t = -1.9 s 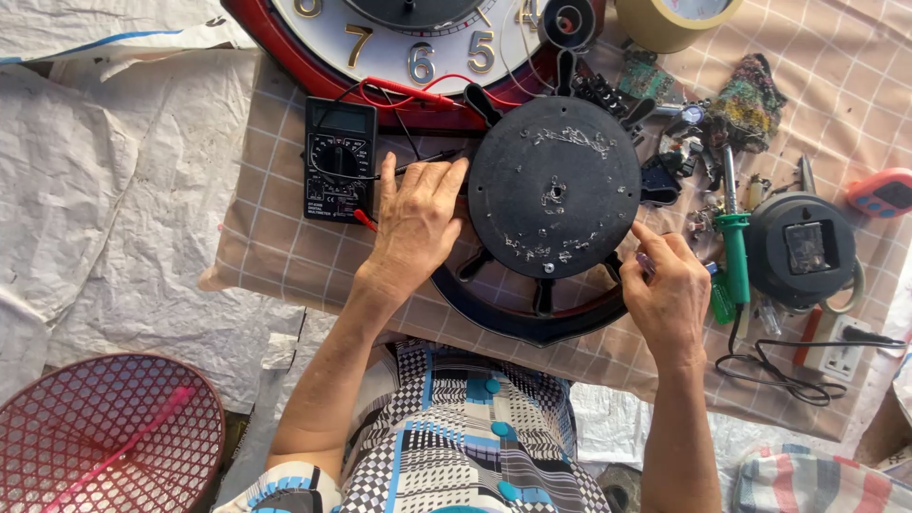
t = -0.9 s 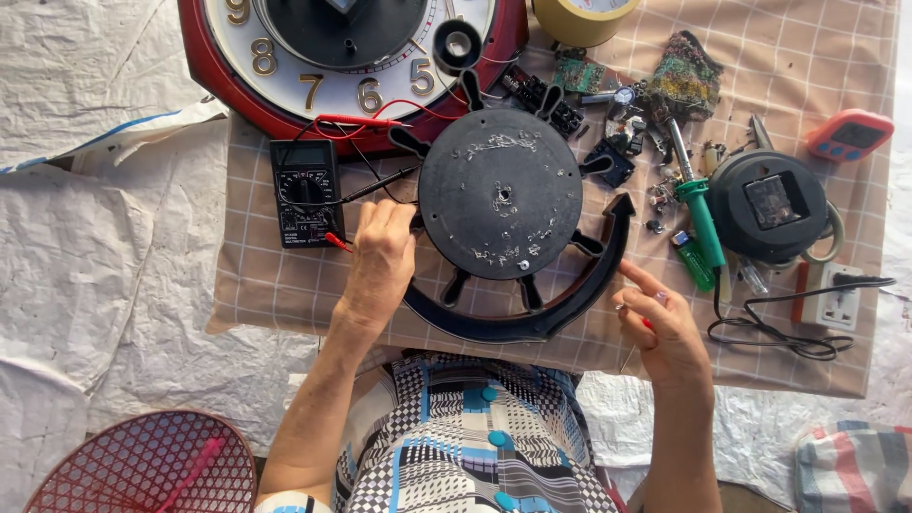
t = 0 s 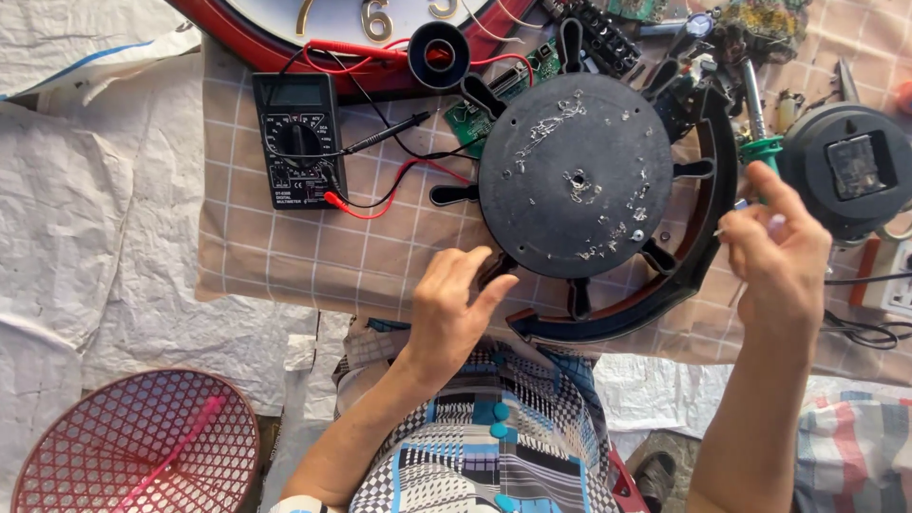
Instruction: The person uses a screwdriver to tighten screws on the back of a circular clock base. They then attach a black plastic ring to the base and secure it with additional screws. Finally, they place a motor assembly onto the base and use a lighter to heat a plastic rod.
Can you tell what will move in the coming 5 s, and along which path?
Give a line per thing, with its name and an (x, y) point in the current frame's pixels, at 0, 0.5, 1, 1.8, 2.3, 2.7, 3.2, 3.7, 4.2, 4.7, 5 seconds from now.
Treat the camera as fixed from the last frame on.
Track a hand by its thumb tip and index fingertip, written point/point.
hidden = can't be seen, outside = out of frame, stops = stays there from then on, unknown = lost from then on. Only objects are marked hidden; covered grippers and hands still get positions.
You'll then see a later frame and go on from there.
screwdriver with clear and red handle: (762, 224) (696, 268) (695, 263) (695, 263) (695, 262) (696, 263) (694, 264) (684, 269) (686, 268) stops
left hand: (513, 281)/(490, 251) (496, 248)/(477, 179) (484, 236)/(481, 177) (494, 246)/(497, 179) (483, 239)/(480, 182) (497, 243)/(494, 200) (498, 247)/(497, 203) (501, 251)/(501, 216) (511, 247)/(503, 220) (511, 251)/(504, 224) (502, 210)/(472, 153)
right hand: (732, 221)/(758, 166) (666, 263)/(678, 202) (662, 260)/(679, 197) (655, 254)/(673, 198) (654, 251)/(677, 194) (656, 252)/(680, 193) (656, 259)/(672, 198) stops

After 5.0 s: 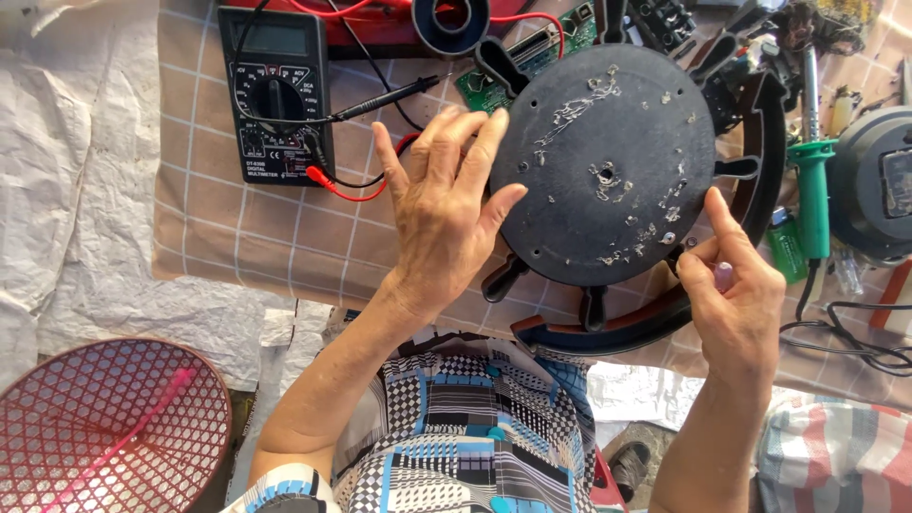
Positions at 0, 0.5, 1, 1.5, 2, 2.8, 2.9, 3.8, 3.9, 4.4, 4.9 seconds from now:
screwdriver with clear and red handle: (722, 274) (728, 274) (727, 279) (597, 290) (551, 284) (554, 291) (554, 291) (545, 299) (544, 304) (619, 294) (602, 277)
small silver screw: hidden hidden hidden (553, 258) hidden hidden hidden hidden hidden (535, 248) (535, 248)
left hand: (528, 185)/(504, 114) (536, 194)/(511, 121) (550, 219)/(565, 179) (540, 210)/(558, 172) stops
right hand: (686, 262)/(711, 196) (690, 261)/(720, 194) (691, 263)/(715, 202) (564, 263)/(559, 253) (544, 264)/(533, 250) (541, 261)/(531, 254) (541, 259)/(535, 254) (532, 264)/(529, 253) (533, 269)/(532, 254) (633, 298)/(651, 283) (616, 276)/(615, 273)

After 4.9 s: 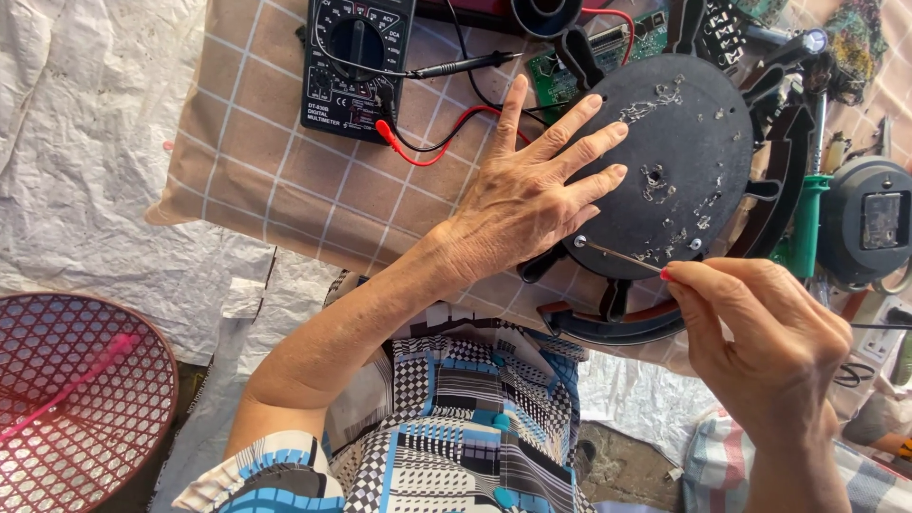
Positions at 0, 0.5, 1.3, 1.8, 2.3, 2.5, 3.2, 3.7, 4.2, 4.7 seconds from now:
black ship-wheel clock base with round back plate: (654, 175) (653, 173) (648, 172) (650, 175) (651, 176) (650, 177) (651, 180) (652, 179) (657, 176) (672, 181)
screwdriver with clear and red handle: (664, 274) (653, 285) (629, 261) (613, 255) (611, 264) (624, 251) (614, 259) (624, 280) (597, 303) (760, 305)
left hand: (594, 204)/(619, 169) (591, 202)/(617, 167) (589, 201)/(613, 167) (590, 202)/(616, 167) (592, 203)/(618, 168) (591, 205)/(616, 169) (592, 206)/(617, 170) (590, 206)/(618, 171) (595, 206)/(621, 168) (592, 228)/(588, 234)
right hand: (677, 274)/(681, 271) (660, 283)/(646, 276) (685, 259)/(682, 272) (640, 251)/(688, 300) (656, 269)/(667, 297) (652, 225)/(695, 280) (644, 259)/(696, 314) (689, 285)/(670, 275) (614, 316)/(584, 306) (721, 298)/(730, 293)

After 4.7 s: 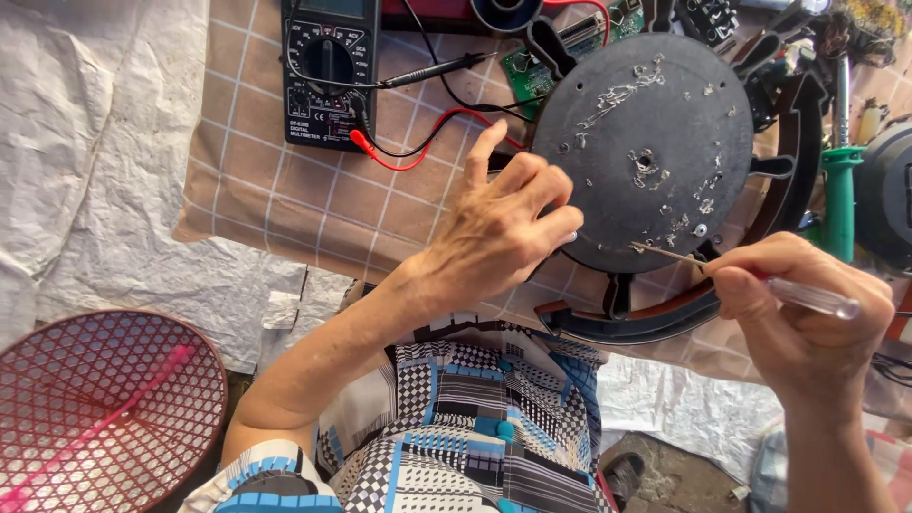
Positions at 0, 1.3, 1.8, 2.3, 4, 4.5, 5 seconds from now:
screwdriver with clear and red handle: (755, 281) (702, 185) (695, 188) (689, 192) hidden (717, 259) (713, 262)
left hand: (568, 214)/(563, 220) (570, 213)/(568, 225) (559, 208)/(563, 223) (561, 207)/(562, 222) (563, 220)/(558, 224) (515, 187)/(520, 125) (529, 180)/(522, 130)
right hand: (711, 276)/(724, 271) (708, 168)/(694, 180) (702, 176)/(691, 183) (694, 179)/(681, 189) unknown

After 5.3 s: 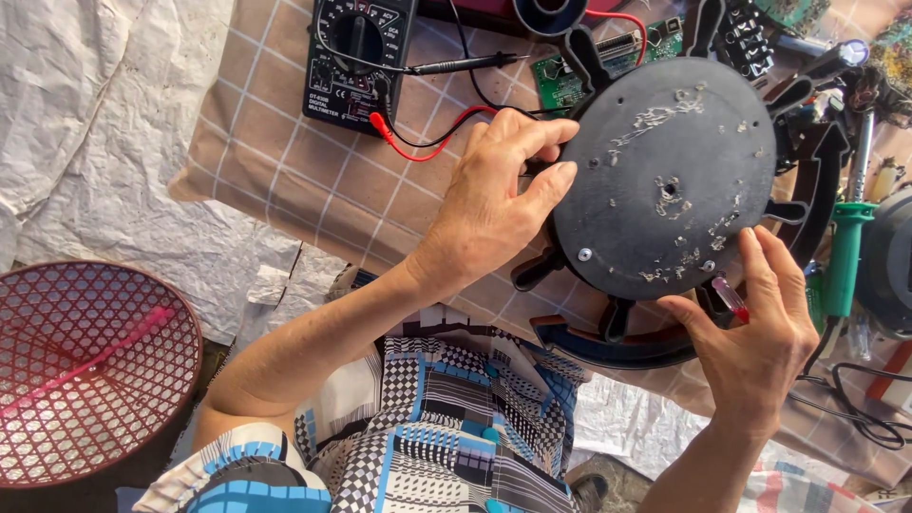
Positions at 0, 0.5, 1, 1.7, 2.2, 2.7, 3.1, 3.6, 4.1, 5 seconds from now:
screwdriver with clear and red handle: (730, 298) (731, 297) (731, 299) (731, 300) (737, 299) (740, 303) (739, 299) (736, 302) (686, 315) (733, 292)
left hand: (566, 173)/(576, 133) (591, 164)/(605, 105) (586, 153)/(597, 103) (581, 147)/(586, 103) (580, 150)/(596, 95) (581, 156)/(594, 96) (605, 192)/(602, 74) (598, 176)/(633, 159) (601, 214)/(632, 162) (599, 212)/(630, 158)
right hand: (657, 294)/(742, 229) (658, 289)/(740, 230) (657, 288)/(740, 232) (657, 288)/(736, 234) (658, 290)/(739, 237) (663, 288)/(743, 238) (660, 294)/(739, 239) (658, 296)/(728, 242) (642, 272)/(668, 253) (677, 269)/(674, 256)

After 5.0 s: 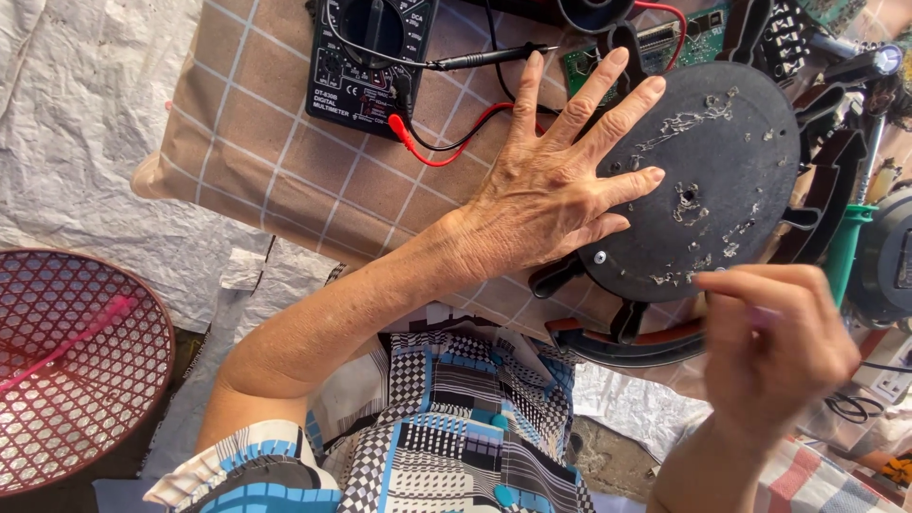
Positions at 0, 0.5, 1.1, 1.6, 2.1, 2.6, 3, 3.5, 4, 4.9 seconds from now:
black ship-wheel clock base with round back plate: (687, 194) (689, 196) (685, 195) (684, 196) (705, 204) (702, 204) (709, 206) (706, 204) (696, 205) (693, 200)
screwdriver with clear and red handle: (762, 318) (632, 277) (737, 286) (708, 302) (783, 274) (773, 274) (766, 272) (765, 274) (793, 276) (790, 274)
left hand: (620, 224)/(657, 172) (627, 226)/(655, 174) (616, 225)/(653, 172) (612, 224)/(650, 175) (647, 230)/(623, 109) (657, 231)/(631, 111) (669, 216)/(663, 118) (633, 197)/(668, 110) (623, 158)/(640, 101) (625, 144)/(644, 97)
right hand: (708, 293)/(701, 277) (600, 264)/(618, 254) (687, 269)/(675, 263) (722, 308)/(737, 299) (788, 289)/(774, 288) (779, 286)/(762, 291) (773, 286)/(754, 290) (771, 293)/(756, 290) (798, 292)/(778, 286) (795, 294)/(779, 288)

